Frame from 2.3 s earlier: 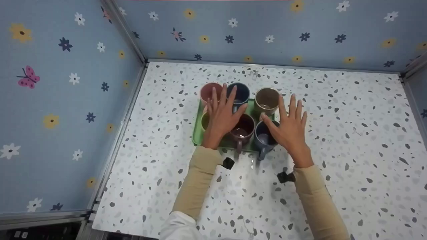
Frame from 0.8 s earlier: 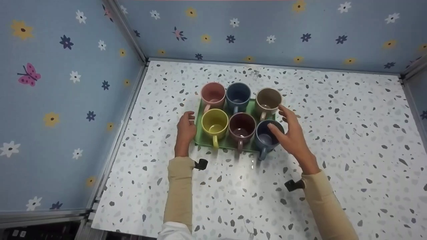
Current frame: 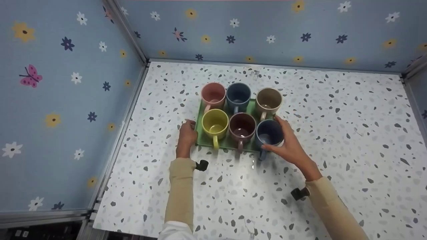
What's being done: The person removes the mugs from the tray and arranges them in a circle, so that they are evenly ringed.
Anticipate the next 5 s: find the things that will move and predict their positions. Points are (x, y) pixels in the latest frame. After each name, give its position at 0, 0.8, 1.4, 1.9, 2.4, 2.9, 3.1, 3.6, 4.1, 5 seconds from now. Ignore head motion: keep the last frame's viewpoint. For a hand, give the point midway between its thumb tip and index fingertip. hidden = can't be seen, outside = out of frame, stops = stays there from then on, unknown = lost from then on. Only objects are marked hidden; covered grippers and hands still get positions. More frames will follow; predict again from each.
blue mug: (269, 135) (269, 134) (284, 124) (301, 117) (317, 115) (326, 115) (327, 115) (329, 114) (330, 114) (333, 112)
right hand: (264, 128) (264, 128) (280, 118) (299, 109) (313, 107) (325, 106) (326, 106) (329, 104) unknown

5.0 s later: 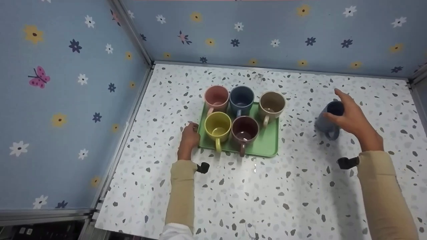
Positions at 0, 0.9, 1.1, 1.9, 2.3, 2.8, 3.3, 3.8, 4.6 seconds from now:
beige mug: (272, 107) (272, 107) (272, 107) (271, 106) (272, 106) (273, 109) (281, 111) (296, 117) (316, 129)
right hand: (324, 98) (286, 100) (280, 102) (269, 99) (269, 100) (270, 102) (279, 104) (294, 111) (313, 122)

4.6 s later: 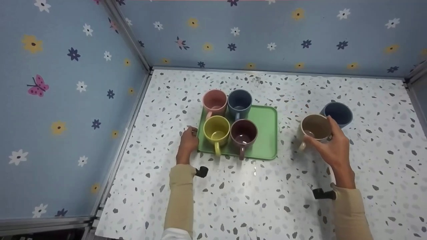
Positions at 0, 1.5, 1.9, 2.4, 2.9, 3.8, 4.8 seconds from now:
beige mug: (314, 131) (334, 140) (340, 141) (347, 141) stops
right hand: (312, 124) (330, 135) (338, 136) (348, 135) (352, 134) (346, 122) (293, 112)

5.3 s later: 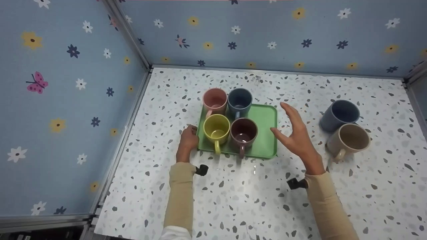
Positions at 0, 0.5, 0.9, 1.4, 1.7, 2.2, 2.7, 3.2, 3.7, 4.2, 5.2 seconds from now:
maroon mug: (244, 134) (244, 134) (244, 134) (243, 133) (243, 134) (250, 133) (259, 131) (268, 130) (277, 131) (290, 133) (313, 142)
right hand: (272, 114) (254, 120) (245, 125) (240, 127) (240, 126) (247, 127) (256, 125) (265, 124) (276, 125) (288, 128) (308, 137)

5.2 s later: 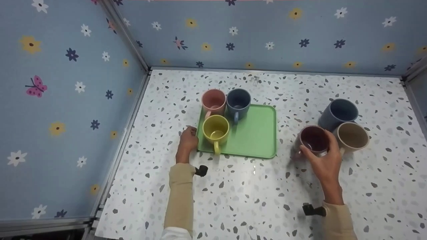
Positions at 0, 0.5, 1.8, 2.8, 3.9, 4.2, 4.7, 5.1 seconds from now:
maroon mug: (312, 141) (315, 143) (321, 148) stops
right hand: (306, 136) (310, 137) (316, 144) (321, 147) (323, 147) (324, 146) (312, 134) (288, 126)

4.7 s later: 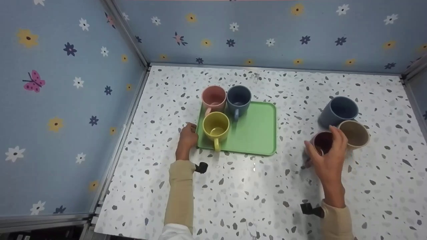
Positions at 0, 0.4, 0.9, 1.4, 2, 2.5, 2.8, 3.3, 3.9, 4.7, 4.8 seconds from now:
yellow mug: (216, 127) (216, 127) (216, 127) (216, 127) (216, 127) (216, 127) (215, 127) (216, 128) (228, 129) (266, 124) (270, 124)
right hand: (313, 131) (288, 124) (261, 122) (236, 127) (220, 126) (214, 122) (211, 121) (211, 123) (223, 124) (260, 118) (264, 118)

